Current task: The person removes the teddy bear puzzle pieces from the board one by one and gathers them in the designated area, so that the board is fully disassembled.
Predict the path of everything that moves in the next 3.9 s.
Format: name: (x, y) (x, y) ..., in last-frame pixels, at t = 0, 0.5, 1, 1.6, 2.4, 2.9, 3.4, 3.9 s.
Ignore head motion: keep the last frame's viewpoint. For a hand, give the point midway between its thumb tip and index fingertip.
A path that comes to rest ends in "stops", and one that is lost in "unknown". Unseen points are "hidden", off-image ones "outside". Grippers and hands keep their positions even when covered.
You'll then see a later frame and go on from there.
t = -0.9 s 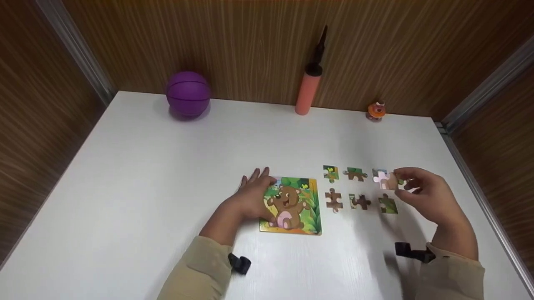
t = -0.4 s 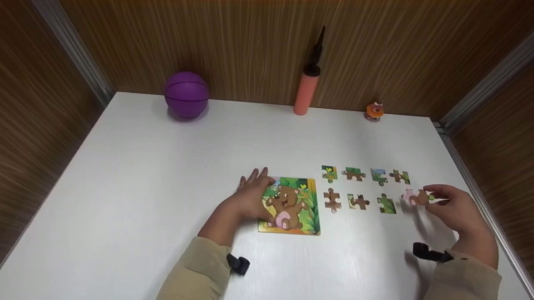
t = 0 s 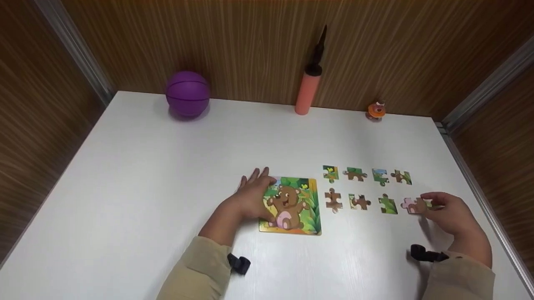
yellow corner puzzle piece with bear foot: (270, 223) (270, 223) (270, 223) (270, 223) (275, 220) (289, 212) (337, 227) (339, 233)
right hand: (423, 201) (418, 192) (315, 201) (284, 222) (283, 222) (299, 214) (345, 227) (348, 233)

